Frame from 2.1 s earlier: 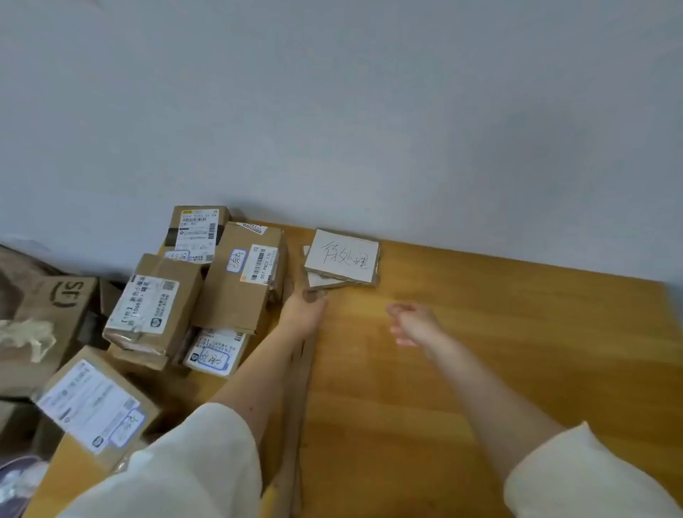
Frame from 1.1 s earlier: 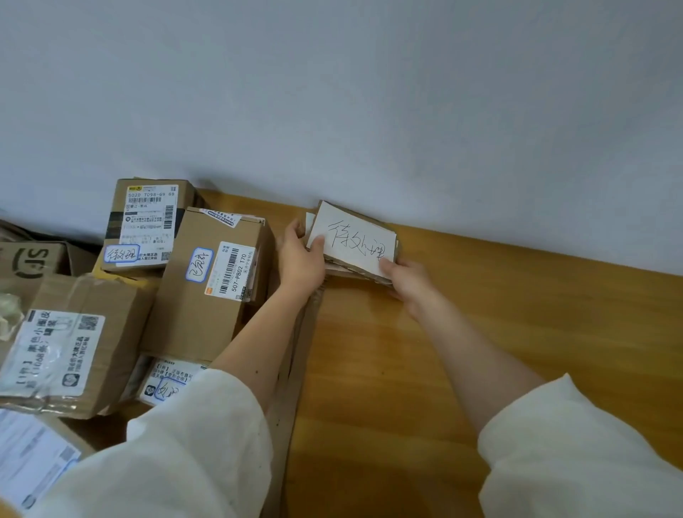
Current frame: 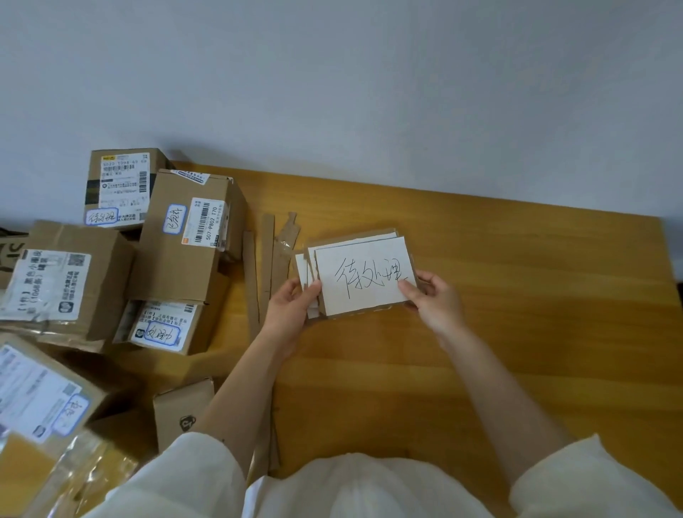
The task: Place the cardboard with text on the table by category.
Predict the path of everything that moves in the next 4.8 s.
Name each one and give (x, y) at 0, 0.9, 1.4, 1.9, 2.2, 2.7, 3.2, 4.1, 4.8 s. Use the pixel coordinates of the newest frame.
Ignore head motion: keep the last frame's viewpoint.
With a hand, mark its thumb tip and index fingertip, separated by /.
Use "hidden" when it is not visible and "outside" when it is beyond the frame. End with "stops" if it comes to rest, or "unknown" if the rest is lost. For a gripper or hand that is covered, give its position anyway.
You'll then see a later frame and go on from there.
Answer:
cardboard sign reading 待处理: (365, 276) (343, 212) (333, 203) stops
cardboard sign reading 处理中: hidden (346, 300) (347, 299) (349, 298) (351, 293) (376, 302) (418, 313) (451, 265) (429, 224)
cardboard sign reading 已完成: hidden hidden hidden hidden hidden hidden hidden (407, 314) (392, 293)
left hand: (318, 284)/(317, 279) (307, 299)/(301, 294) (308, 295)/(304, 290) (309, 296)/(307, 291) (311, 293)/(309, 288) (341, 311)/(334, 306) (374, 342)/(373, 324) (372, 323)/(359, 310) (357, 296)/(349, 285)
right hand: (400, 282)/(408, 273) (375, 229)/(376, 224) (342, 225)/(340, 215) (329, 221)/(330, 215) (370, 237)/(376, 230) (410, 310)/(417, 302) (458, 323)/(464, 313) (498, 282)/(495, 276) (464, 232)/(467, 223)

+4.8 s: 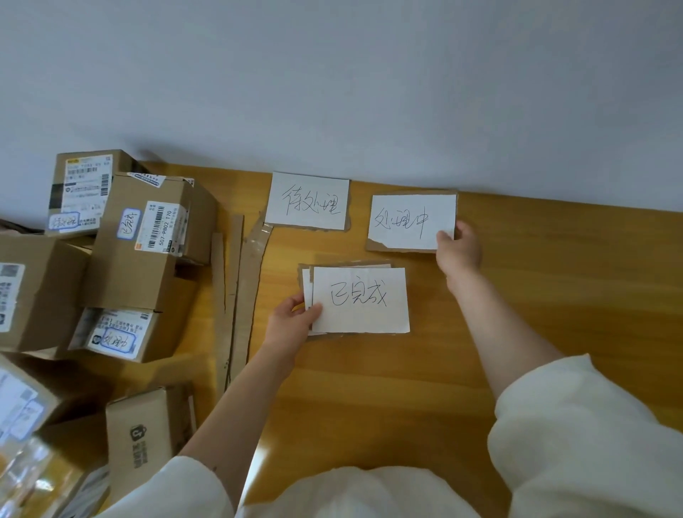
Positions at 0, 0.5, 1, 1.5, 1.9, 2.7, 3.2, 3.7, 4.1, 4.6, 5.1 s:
cardboard sign reading 已完成: (360, 300) (358, 301) (357, 301) (358, 298) (365, 294) (456, 300) (500, 287) (539, 241) (523, 245) (525, 247) (528, 227)
left hand: (320, 303)/(315, 291) (318, 302)/(314, 291) (319, 303)/(315, 292) (319, 302)/(313, 291) (320, 303)/(317, 291) (405, 313)/(402, 299) (438, 307)/(432, 295) (425, 304)/(421, 295) (421, 303)/(416, 295) (418, 301)/(415, 293) (423, 297)/(419, 289)
right hand: (445, 233)/(451, 223) (396, 246)/(394, 242) (401, 240)/(399, 235) (407, 233)/(405, 220) (410, 287)/(415, 285) (502, 318)/(506, 307) (552, 303)/(553, 294) (585, 258)/(582, 255) (570, 254)/(569, 251) (518, 268)/(513, 255) (520, 253)/(513, 240)

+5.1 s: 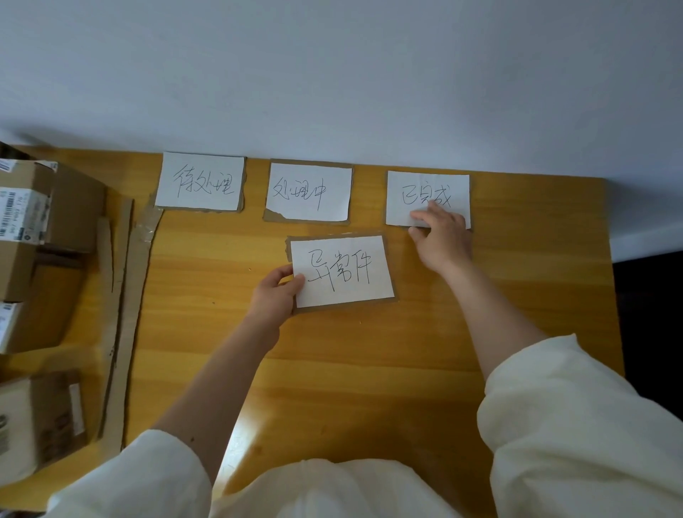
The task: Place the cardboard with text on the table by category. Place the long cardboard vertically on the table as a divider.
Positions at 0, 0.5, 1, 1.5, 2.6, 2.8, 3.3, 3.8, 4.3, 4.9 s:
cardboard sign reading 异常件: (341, 270) (346, 269) (385, 250) (519, 260) (542, 220) (544, 215) (545, 207) (552, 206) stops
left hand: (301, 276)/(302, 268) (305, 273)/(306, 264) (350, 258)/(350, 251) (417, 274)/(411, 252) (428, 293)/(418, 250) (428, 293)/(418, 250) (427, 293)/(419, 250) (429, 295)/(416, 257) (378, 346)/(380, 330) (202, 397)/(202, 378)
right hand: (413, 226)/(412, 213) (415, 219)/(413, 205) (430, 263)/(438, 249) (576, 274)/(585, 262) (521, 234)/(542, 219) (521, 227)/(542, 213) (524, 219)/(544, 204) (521, 225)/(536, 212) (434, 316)/(444, 334) (252, 387)/(271, 399)

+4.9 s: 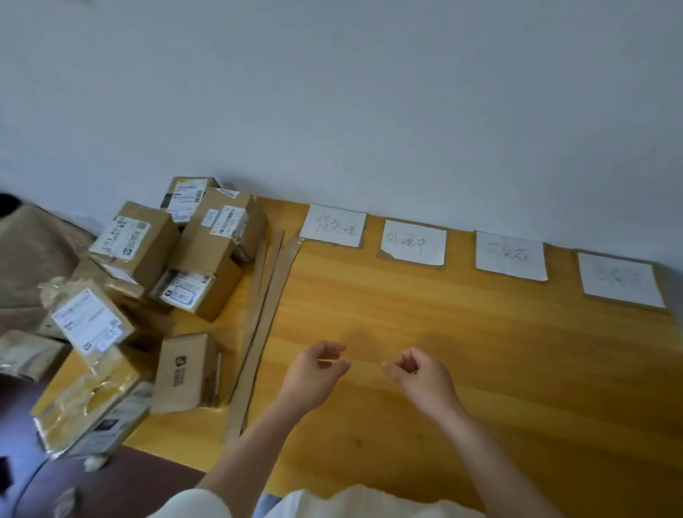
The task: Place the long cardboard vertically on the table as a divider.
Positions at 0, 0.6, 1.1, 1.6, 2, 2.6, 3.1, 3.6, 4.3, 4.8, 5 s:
thin cardboard strip: (259, 304) (259, 304) (259, 319) (254, 312) (283, 312) (348, 348) (351, 345) (350, 338) (352, 331) stops
left hand: (350, 358)/(345, 348) (215, 349)/(214, 324) (208, 352)/(214, 328) (208, 351)/(214, 328) (232, 355)/(243, 330) (259, 384)/(278, 351) (261, 395)/(274, 350) (265, 400)/(271, 350) (200, 346)/(199, 333) stops
right hand: (383, 362)/(397, 374) (257, 348)/(265, 347) (240, 322)/(257, 322) (241, 310)/(249, 316) (271, 310)/(277, 313) (345, 350)/(346, 348) (340, 364)/(345, 340) (330, 348)/(337, 329) (241, 348)/(270, 334) (243, 343)/(261, 338) (248, 340)/(266, 333)

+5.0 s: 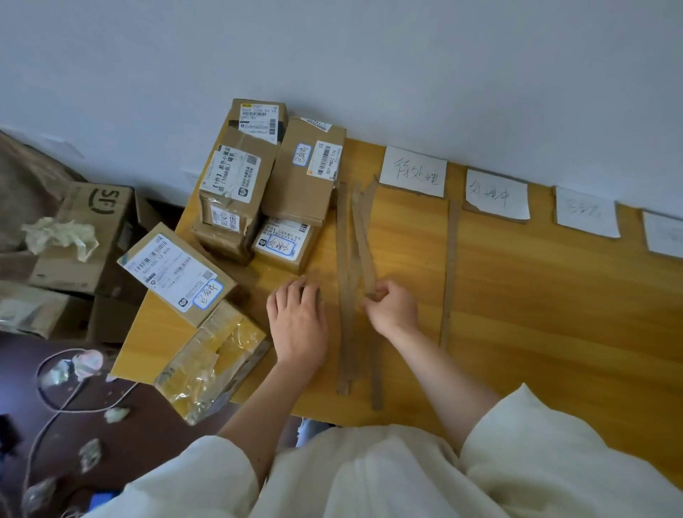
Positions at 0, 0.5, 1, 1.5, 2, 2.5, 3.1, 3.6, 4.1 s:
long taped cardboard strip: (371, 293) (434, 294) (567, 314) (606, 319) (567, 324) (554, 320) (546, 316) stops
left hand: (318, 301)/(314, 284) (367, 321)/(374, 295) (437, 339)/(445, 313) (488, 349)/(495, 322) (490, 354)/(495, 328) (490, 357)/(493, 329) (489, 362)/(492, 331) (434, 322)/(431, 300) (320, 303)/(315, 286)
right hand: (362, 294)/(374, 286) (419, 295)/(428, 281) (543, 309)/(552, 295) (584, 320)/(591, 312) (552, 327)/(560, 321) (552, 336)/(557, 328) (547, 328)/(552, 321) (506, 298)/(508, 305) (359, 312)/(366, 307)

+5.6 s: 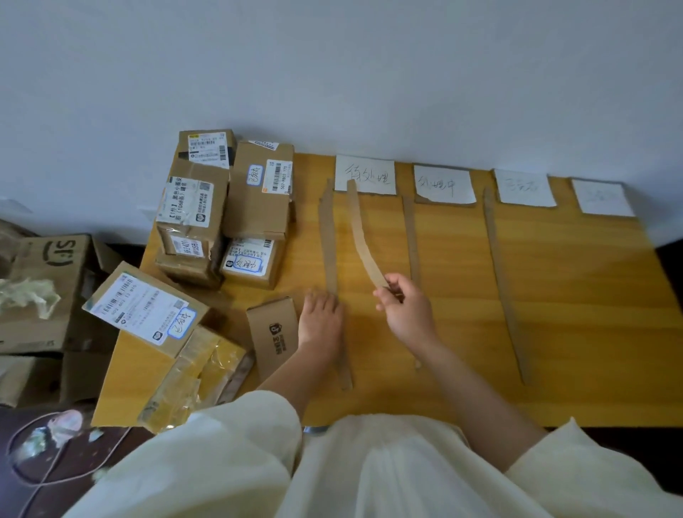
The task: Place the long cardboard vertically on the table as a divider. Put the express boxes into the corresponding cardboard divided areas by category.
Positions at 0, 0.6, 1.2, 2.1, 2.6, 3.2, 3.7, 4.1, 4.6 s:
plain long cardboard strip: (381, 284) (425, 288) (577, 291) (590, 303) (588, 295) (588, 287) (588, 278) stops
left hand: (337, 337)/(337, 296) (343, 325)/(347, 293) (500, 313)/(489, 291) (525, 338)/(501, 313) (525, 340)/(498, 319) (525, 342)/(497, 319) (521, 324)/(496, 311) (464, 307)/(444, 298) (324, 270)/(316, 257)
right hand: (381, 287)/(378, 280) (427, 293)/(422, 288) (584, 296)/(580, 285) (613, 326)/(608, 318) (608, 325)/(598, 309) (606, 313)/(596, 298) (587, 292)/(578, 295) (514, 288)/(512, 304) (373, 270)/(372, 275)

